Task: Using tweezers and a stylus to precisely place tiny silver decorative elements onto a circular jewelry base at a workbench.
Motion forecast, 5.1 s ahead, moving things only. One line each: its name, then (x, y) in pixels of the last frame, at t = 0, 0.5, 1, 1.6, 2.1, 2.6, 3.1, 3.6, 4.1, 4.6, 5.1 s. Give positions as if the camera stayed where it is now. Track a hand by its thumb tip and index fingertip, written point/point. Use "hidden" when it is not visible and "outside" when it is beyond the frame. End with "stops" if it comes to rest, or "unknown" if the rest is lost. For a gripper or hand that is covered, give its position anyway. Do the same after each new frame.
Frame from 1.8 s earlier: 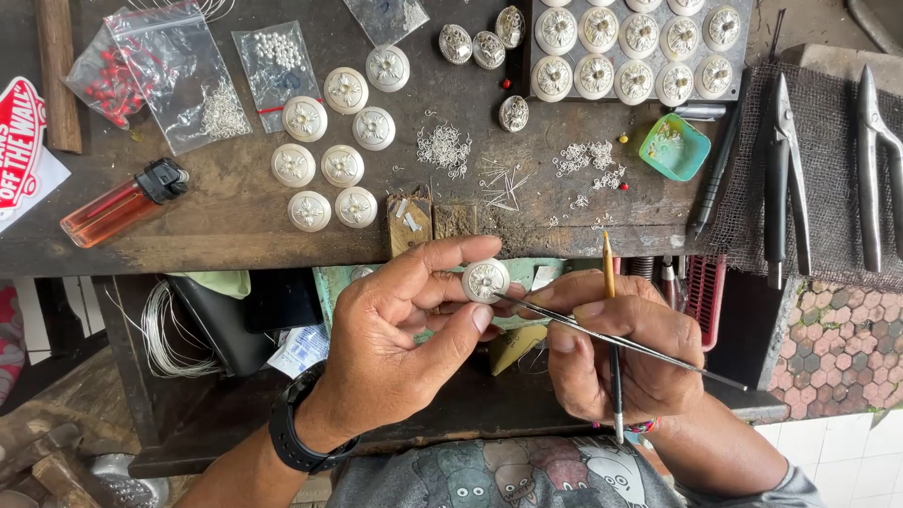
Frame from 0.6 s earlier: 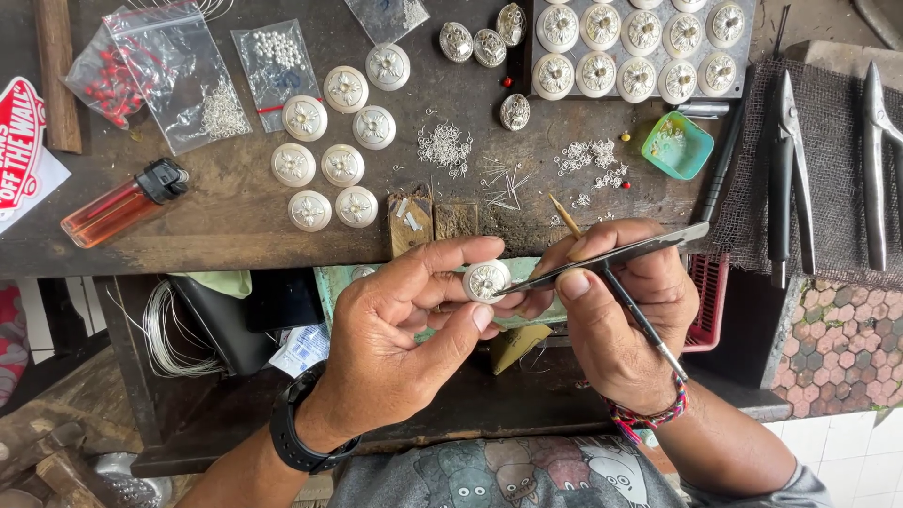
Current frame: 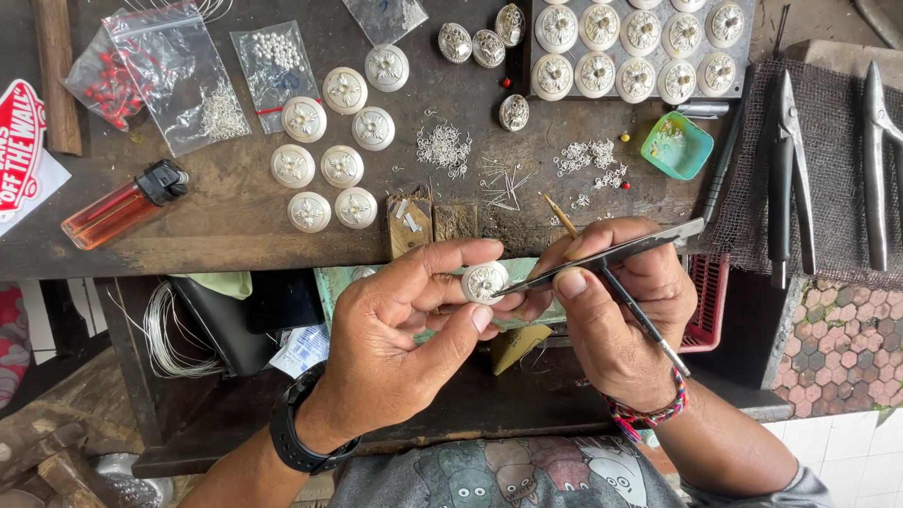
round domed silver jewelry base: (485, 282) (484, 281) (491, 307) (509, 331) (520, 336) (525, 324) (518, 294) (510, 287) (465, 292) (478, 293) (492, 290)
long metal tweezers: (601, 260) (665, 262) (793, 280) hidden hidden outside (858, 152) (852, 163) stops
thin brush stylus with black and tan handle: (617, 285) (670, 293) (799, 344) outside hidden outside outside outside (829, 206) (808, 193) (803, 191)
left hand: (487, 309)/(496, 251) (487, 314)/(495, 246) (500, 338)/(507, 273) (518, 363)/(524, 295) (532, 367)/(539, 304) (535, 357)/(539, 291) (533, 323)/(526, 258) (517, 316)/(511, 261) (472, 326)/(462, 255) (477, 334)/(474, 259) (479, 331)/(487, 262)
right hand: (569, 277)/(582, 261) (631, 280)/(653, 264) (737, 317)/(796, 309) outside outside outside outside (890, 209)/(888, 196) (806, 170)/(804, 166) (783, 156)/(789, 151) (782, 160)/(785, 151)

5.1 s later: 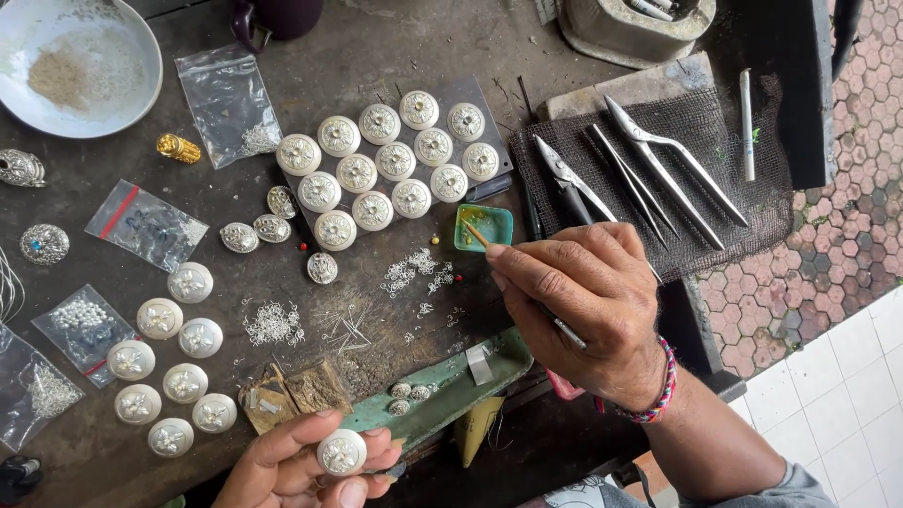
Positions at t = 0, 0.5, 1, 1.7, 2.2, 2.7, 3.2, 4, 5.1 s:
round domed silver jewelry base: (341, 452) (339, 451) (299, 480) (294, 484) (296, 481) (293, 482) (298, 484) (298, 482) (319, 486)
long metal tweezers: (634, 182) (634, 182) (634, 182) (634, 182) (634, 182) (634, 182) (634, 182) (634, 182) (682, 240)
thin brush stylus with black and tan handle: (525, 285) (535, 296) (480, 500) outside outside outside outside outside (684, 328)
left hand: (332, 506)/(332, 421) (369, 476)/(340, 413) outside/(294, 443) outside/(289, 448) outside/(290, 446) outside/(290, 446) outside/(294, 447) outside/(296, 444) outside/(317, 452)
right hand: (499, 263)/(491, 259) (506, 274)/(500, 270) (444, 484)/(448, 474) outside outside outside outside outside (628, 291)/(643, 278)

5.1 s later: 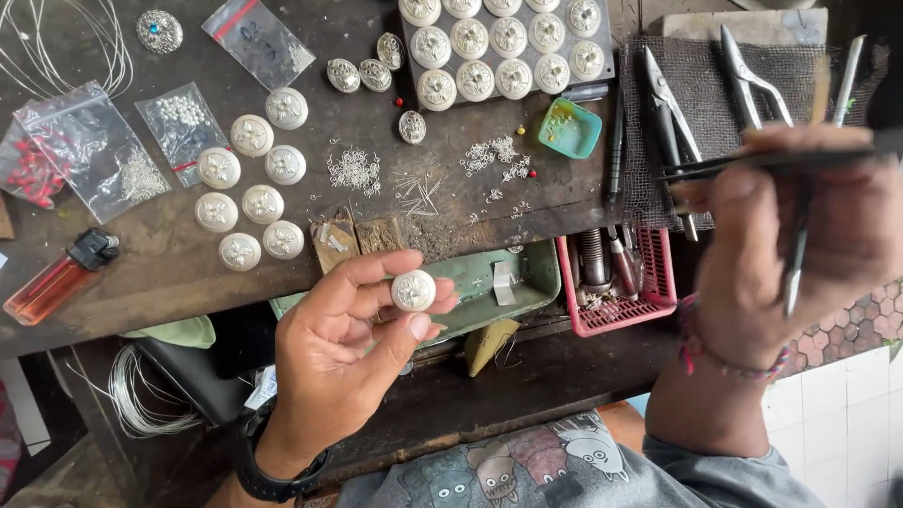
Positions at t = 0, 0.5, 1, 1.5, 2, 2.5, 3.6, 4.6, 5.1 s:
round domed silver jewelry base: (413, 291) (411, 276) (412, 271) (414, 273) (415, 278) (410, 271) (382, 283) (385, 279) (371, 274)
long metal tweezers: (783, 161) (589, 189) (550, 175) (559, 169) (542, 169) (557, 184) (536, 325) (504, 336) (514, 349)
thin brush stylus with black and tan handle: (804, 198) (601, 195) (563, 184) (569, 174) (555, 175) (567, 189) (546, 310) (514, 317) (523, 327)
tiny silver wire ornament: hidden hidden hidden hidden (465, 138) (467, 154) (433, 307) (413, 283) (416, 294)
left hand: (427, 322)/(415, 263) (423, 302)/(409, 252) (426, 291)/(413, 246) (427, 294)/(415, 245) (429, 301)/(415, 248) (425, 286)/(414, 248) (394, 308)/(380, 262) (395, 306)/(381, 259) (385, 298)/(369, 257)
right hand: (756, 160)/(776, 148) (609, 197)/(566, 187) (523, 174)/(532, 162) (531, 168)/(541, 156) (516, 167)/(521, 156) (530, 178)/(543, 179) (507, 326)/(541, 327) (483, 332)/(482, 315) (484, 334)/(452, 304)

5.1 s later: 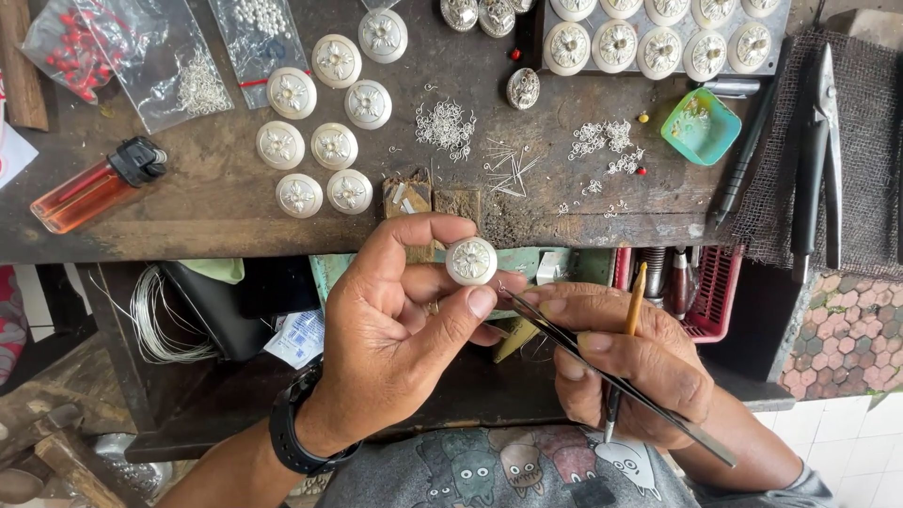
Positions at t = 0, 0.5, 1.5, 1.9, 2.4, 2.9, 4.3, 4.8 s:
round domed silver jewelry base: (471, 261) (472, 262) (474, 261) (473, 260) (477, 264) (496, 276) stops
long metal tweezers: (619, 380) (618, 371) (616, 369) (617, 368) (628, 373) (636, 371) (627, 372) (626, 372)
left hand: (486, 294)/(470, 239) (487, 296)/(471, 238) (489, 294)/(473, 236) (489, 293)/(472, 235) (491, 299)/(474, 240) (498, 310)/(504, 242) stops
right hand: (570, 347)/(544, 309) (578, 350)/(586, 338) (577, 351)/(589, 339) (577, 349)/(589, 337) (585, 351)/(596, 346) (594, 353)/(603, 349) (585, 353)/(600, 346) (587, 354)/(596, 351)

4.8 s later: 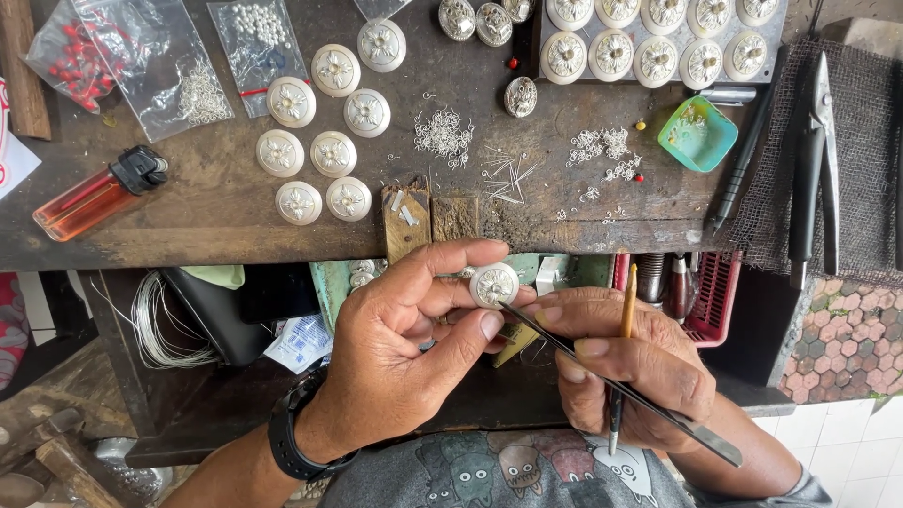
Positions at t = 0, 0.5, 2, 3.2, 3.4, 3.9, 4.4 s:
round domed silver jewelry base: (494, 285) (493, 285) (495, 285) (496, 284) (495, 284) (488, 289) (489, 303)
long metal tweezers: (621, 381) (620, 387) (620, 374) (623, 379) (622, 378) (678, 372) (709, 383)
thin brush stylus with black and tan handle: (622, 358) (621, 360) (623, 354) (624, 354) (623, 353) (674, 351) (711, 371)
left hand: (499, 320)/(502, 248) (497, 320)/(500, 248) (497, 320)/(503, 251) (496, 318)/(502, 250) (497, 320)/(503, 251) (495, 321)/(492, 267) (504, 335)/(492, 286)
right hand: (582, 363)/(591, 359) (579, 365)/(591, 360) (580, 357)/(587, 352) (583, 361)/(587, 357) (581, 359)/(591, 357) (625, 347)/(635, 360) (663, 362)/(662, 367)

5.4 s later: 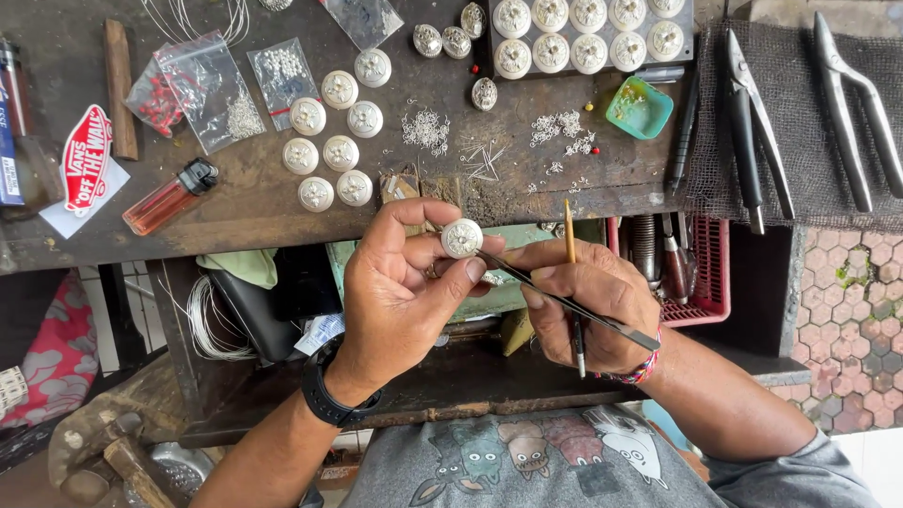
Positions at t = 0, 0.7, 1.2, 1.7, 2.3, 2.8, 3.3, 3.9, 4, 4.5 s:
round domed silver jewelry base: (461, 238) (460, 230) (448, 226) (450, 231) (459, 236) (451, 233) (442, 233) stops
long metal tweezers: (569, 299) (565, 296) (569, 312) (590, 268) (578, 228) (576, 233) (567, 311) (567, 312) (566, 312) (564, 319)
thin brush stylus with black and tan handle: (574, 288) (572, 284) (574, 291) (587, 265) (581, 240) (578, 241) (569, 284) (567, 293) stops
left hand: (479, 264)/(457, 225) (477, 255)/(454, 216) (464, 250)/(444, 209) (464, 257)/(444, 210) (477, 263)/(451, 215) (465, 258)/(446, 212) (455, 255)/(436, 214) stops
right hand: (541, 297)/(550, 281) (538, 287)/(542, 275) (534, 301)/(548, 295) (547, 266)/(555, 279) (549, 245)/(564, 229) (548, 249)/(565, 229) (534, 302)/(542, 296) stops

